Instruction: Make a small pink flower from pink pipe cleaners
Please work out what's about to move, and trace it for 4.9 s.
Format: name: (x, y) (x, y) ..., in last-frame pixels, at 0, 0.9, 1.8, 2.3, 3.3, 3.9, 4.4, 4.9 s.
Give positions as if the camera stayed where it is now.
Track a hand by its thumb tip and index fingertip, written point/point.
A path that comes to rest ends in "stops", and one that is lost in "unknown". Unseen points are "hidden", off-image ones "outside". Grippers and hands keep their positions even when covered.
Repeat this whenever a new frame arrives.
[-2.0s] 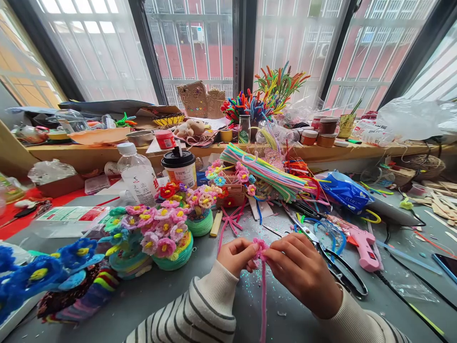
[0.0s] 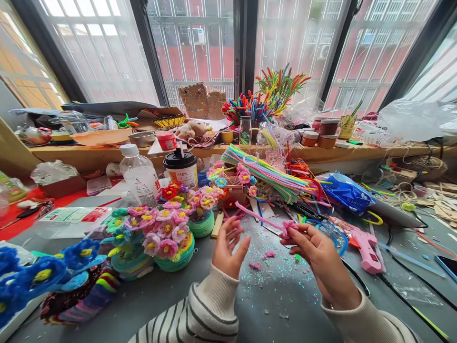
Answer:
pink pipe cleaner flower with stem: (287, 230) (262, 246) (263, 248) (262, 251) (264, 252) (260, 252) (270, 256) (264, 259)
left hand: (251, 237)/(237, 222) (267, 249)/(264, 250) (268, 249)/(263, 253) (269, 252)/(263, 254) (262, 245)/(259, 253) (261, 242)/(255, 254) (268, 251)/(264, 254) (264, 248)/(260, 255)
right hand: (292, 229)/(289, 230) (271, 250)/(269, 258) (272, 250)/(268, 255) (271, 252)/(264, 241) (276, 256)/(266, 250) (269, 256)/(262, 248) (276, 258)/(274, 257) (270, 260)/(267, 260)

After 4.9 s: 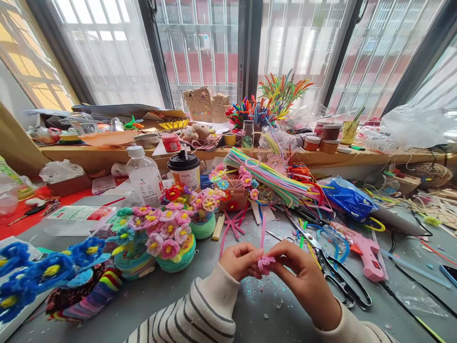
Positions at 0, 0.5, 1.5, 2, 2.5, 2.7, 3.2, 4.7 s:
pink pipe cleaner flower with stem: (265, 262) (267, 255) (260, 243) (260, 248) (259, 247) (259, 247) (259, 248) (258, 262)
left hand: (265, 251)/(261, 258) (270, 256)/(266, 251) (262, 247)/(254, 248) (263, 246)/(254, 252) (265, 248)/(257, 250) (265, 250)/(257, 252) (264, 250)/(259, 253) (261, 270)/(256, 267)
right hand: (270, 263)/(268, 262) (275, 257)/(275, 258) (287, 245)/(297, 227) (273, 258)/(266, 251) (273, 256)/(265, 251) (271, 256)/(265, 254) (271, 258)/(263, 258) (264, 272)/(265, 279)

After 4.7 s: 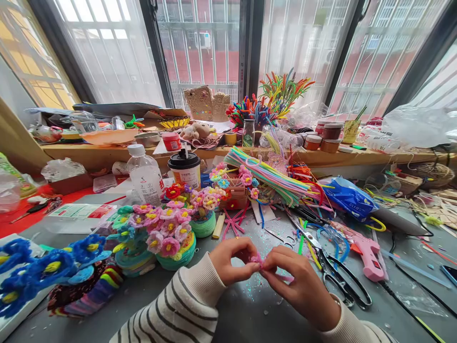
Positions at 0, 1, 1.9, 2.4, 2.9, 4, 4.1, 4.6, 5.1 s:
pink pipe cleaner flower with stem: (258, 261) (265, 247) (270, 251) (274, 265) (250, 320) hidden hidden hidden (280, 264)
left hand: (261, 269)/(256, 265) (267, 260)/(270, 251) (274, 264)/(275, 262) (280, 277)/(281, 293) (285, 281)/(284, 296) (283, 281)/(288, 301) (283, 282)/(289, 302) (282, 281)/(287, 293) (281, 275)/(286, 286)
right hand: (264, 271)/(265, 278) (270, 256)/(266, 267) (279, 250)/(275, 257) (274, 269)/(278, 275) (273, 264)/(280, 279) (280, 267)/(287, 287) (279, 267)/(287, 288) (278, 268)/(284, 285) (285, 269)/(287, 280)

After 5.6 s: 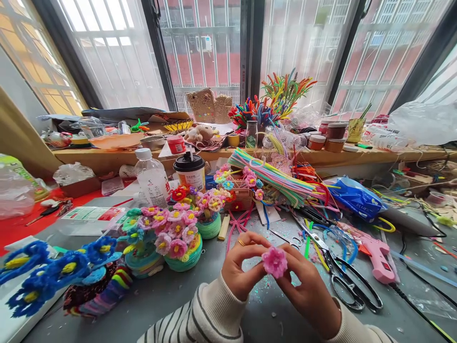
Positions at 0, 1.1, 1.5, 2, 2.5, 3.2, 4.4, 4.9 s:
pink pipe cleaner flower with stem: (275, 262) (278, 255) (284, 269) (287, 275) (283, 270) (282, 270) (278, 253) (276, 254)
left hand: (274, 264)/(277, 263) (269, 259)/(280, 252) (276, 267)/(287, 263) (287, 280)/(299, 272) (278, 272)/(294, 272) (282, 272)/(294, 269) (272, 259)/(279, 250) (270, 259)/(276, 258)
right hand: (274, 269)/(269, 268) (284, 262)/(273, 253) (290, 252)/(278, 248) (287, 252)/(285, 261) (286, 249)/(287, 260) (285, 244)/(279, 249) (280, 259)/(270, 249) (278, 259)/(268, 251)

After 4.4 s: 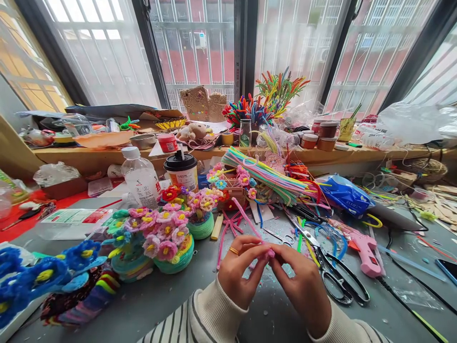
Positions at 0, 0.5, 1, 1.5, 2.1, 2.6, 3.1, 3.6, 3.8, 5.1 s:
pink pipe cleaner flower with stem: (269, 252) (268, 253) (269, 254) (268, 255) (269, 254) (268, 258) (267, 257) (280, 266) (274, 266) (262, 270)
left hand: (263, 258)/(270, 249) (262, 259)/(268, 257) (260, 259)/(268, 251) (262, 271)/(269, 257) (261, 262)/(269, 250) (261, 262)/(271, 255) (266, 258)/(267, 252) (258, 243)/(283, 257) (255, 241)/(282, 258) (258, 252)/(271, 284)
right hand: (271, 258)/(261, 248) (269, 258)/(259, 250) (269, 261)/(261, 248) (270, 264)/(262, 271) (270, 261)/(260, 262) (270, 264)/(259, 267) (279, 240)/(265, 255) (271, 252)/(270, 254) (270, 251)/(268, 255) (272, 247)/(266, 254)

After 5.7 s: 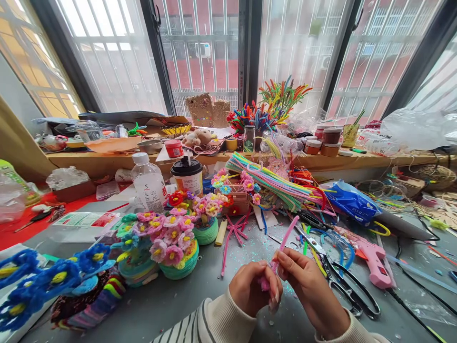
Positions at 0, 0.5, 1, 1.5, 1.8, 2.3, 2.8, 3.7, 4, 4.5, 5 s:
pink pipe cleaner flower with stem: (266, 281) (278, 275) (270, 272) (270, 279) (278, 272) (277, 273) (275, 269) (255, 275) (256, 276) (253, 272) (244, 249)
left hand: (263, 259)/(275, 294) (257, 254)/(291, 257) (261, 260)/(282, 277) (267, 264)/(284, 306) (283, 281)/(292, 311) (281, 281)/(281, 313) (276, 268)/(275, 311) (262, 256)/(260, 288) (263, 256)/(259, 289) (258, 253)/(252, 283) (244, 234)/(256, 245)
right hand: (278, 252)/(273, 262) (275, 257)/(276, 267) (276, 251)/(275, 266) (279, 252)/(275, 262) (289, 247)/(281, 254) (294, 242)/(287, 245) (304, 233)/(292, 235) (302, 231)/(308, 252) (300, 232)/(306, 251) (307, 229)/(313, 250) (308, 231)/(302, 250)

